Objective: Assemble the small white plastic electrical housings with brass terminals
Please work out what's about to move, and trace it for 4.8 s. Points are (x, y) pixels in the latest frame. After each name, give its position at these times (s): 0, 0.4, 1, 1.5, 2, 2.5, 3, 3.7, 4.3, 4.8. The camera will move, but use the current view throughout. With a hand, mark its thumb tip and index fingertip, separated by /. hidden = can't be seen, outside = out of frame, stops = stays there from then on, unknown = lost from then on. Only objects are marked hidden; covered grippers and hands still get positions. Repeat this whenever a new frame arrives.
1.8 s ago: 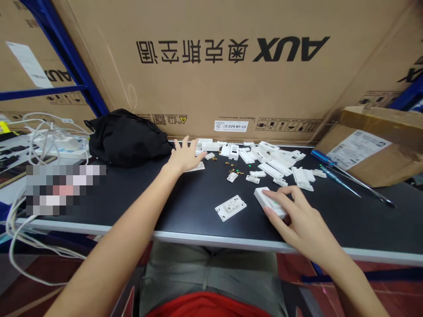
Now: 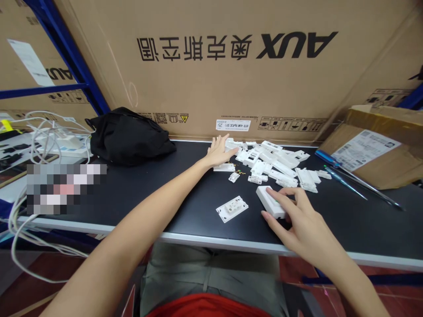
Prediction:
white plastic housing cover: (270, 202) (270, 202) (270, 203) (272, 203) (267, 205) (271, 207) (235, 212) (274, 193) (275, 212) (263, 216)
left hand: (238, 148)/(228, 134) (252, 187)/(263, 167) (241, 177)/(237, 176) (248, 175)/(249, 168) (228, 220)/(225, 199) (225, 221)/(222, 200) (230, 229)/(223, 202) (225, 223)/(227, 202) (224, 222)/(228, 206) (229, 225)/(224, 202)
right hand: (265, 211)/(265, 191) (265, 211)/(264, 191) (267, 212)/(264, 191) (266, 213)/(261, 197) (280, 215)/(257, 202) (268, 215)/(267, 199) (240, 221)/(235, 207) (264, 197)/(266, 178) (285, 207)/(271, 191) (261, 224)/(250, 205)

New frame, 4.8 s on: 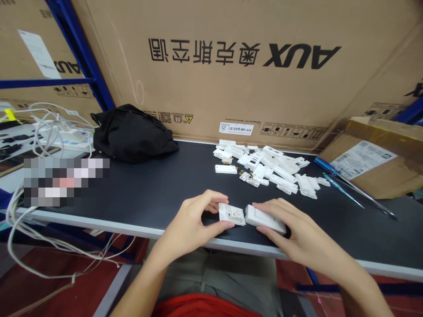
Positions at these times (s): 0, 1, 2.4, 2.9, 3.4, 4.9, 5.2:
white plastic housing cover: (265, 219) (235, 214) (242, 219) (241, 217) (191, 160) (193, 143) (193, 143)
left hand: (232, 226)/(228, 203) (233, 227)/(237, 201) (221, 216)/(229, 207) (222, 217)/(228, 208) (187, 165)/(187, 159) (237, 171)/(233, 168) (236, 175)/(235, 172)
right hand: (263, 227)/(252, 208) (237, 226)/(230, 199) (239, 228)/(255, 231) (240, 224)/(253, 228) (237, 215)/(248, 224) (286, 195)/(284, 190) (280, 195)/(276, 192)

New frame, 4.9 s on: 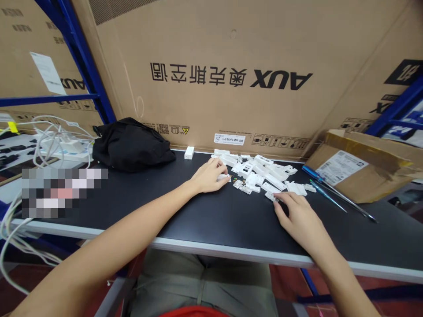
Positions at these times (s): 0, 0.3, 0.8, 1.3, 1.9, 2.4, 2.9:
white base plate with corner holes: (270, 188) (267, 189) (273, 190) (277, 194) stops
small white terminal block: (271, 196) (264, 198) (262, 200) (262, 200) (262, 200) (262, 199) (266, 196)
left hand: (230, 179)/(226, 176) (229, 183)/(229, 180) (234, 187)/(236, 178) (248, 205)/(252, 198) (249, 205)/(252, 195) (257, 215)/(261, 207) (264, 215)/(266, 202)
right hand: (276, 201)/(274, 196) (270, 201)/(267, 198) (268, 203)/(269, 197) (280, 201)/(283, 200) (280, 202)/(281, 200) (281, 202)/(285, 198) (279, 202)/(284, 197)

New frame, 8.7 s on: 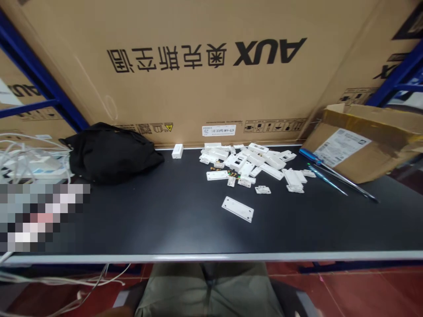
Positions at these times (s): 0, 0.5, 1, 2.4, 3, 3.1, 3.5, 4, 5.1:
white base plate with corner holes: (237, 209) (237, 209) (239, 211) (223, 211) (222, 211) (224, 212) (224, 214) (225, 214) (220, 205)
small white terminal block: (245, 183) (245, 183) (245, 183) (241, 193) (239, 198) stops

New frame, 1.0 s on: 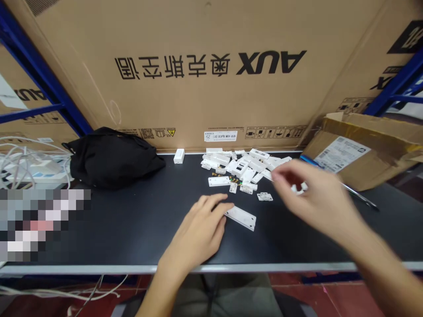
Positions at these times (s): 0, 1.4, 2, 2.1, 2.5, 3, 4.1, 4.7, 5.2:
white base plate with corner holes: (240, 217) (223, 216) (222, 217) (224, 218) (225, 219) (225, 220) (220, 211) (222, 216) (224, 224)
small white terminal block: (247, 189) (242, 199) (240, 203) (241, 204) (242, 204) (242, 204) (242, 205) (242, 206) (246, 204)
left hand: (223, 218)/(234, 210) (208, 220)/(211, 222) (209, 222)/(212, 221) (210, 223)/(213, 223) (211, 225)/(212, 226) (212, 225)/(216, 223) (210, 223)/(215, 210) (210, 224)/(214, 211) (209, 222)/(212, 220)
right hand: (266, 181)/(267, 184) (251, 196)/(246, 198) (243, 206)/(242, 204) (243, 207)/(241, 204) (245, 207)/(244, 204) (245, 208)/(244, 205) (246, 208)/(244, 204) (245, 209)/(242, 205) (248, 207)/(246, 202)

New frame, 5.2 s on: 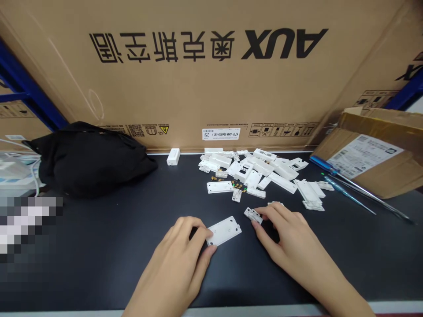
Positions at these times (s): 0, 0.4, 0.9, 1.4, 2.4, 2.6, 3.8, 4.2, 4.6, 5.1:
white base plate with corner holes: (223, 232) (223, 230) (220, 221) (221, 213) (222, 213) (222, 213) (221, 213) (222, 213) (220, 214) hidden
white housing with printed label: (243, 172) (243, 172) (243, 172) (243, 172) hidden hidden (238, 170) (243, 167) (228, 189) (217, 221)
left hand: (208, 243)/(211, 239) (208, 242)/(213, 231) (206, 242)/(212, 232) (209, 243)/(213, 220) (210, 244)/(214, 221) (210, 244)/(214, 221) (216, 241)/(215, 215) (211, 244)/(215, 220) (209, 242)/(203, 204) (200, 237)/(195, 217)
right hand: (256, 220)/(253, 214) (258, 196)/(262, 197) (255, 197)/(251, 198) (252, 207)/(263, 202) (249, 198)/(232, 197) (247, 200)/(234, 197) (244, 176)/(239, 173) (246, 172)/(239, 171) (240, 203)/(235, 190) (236, 227)/(227, 222)

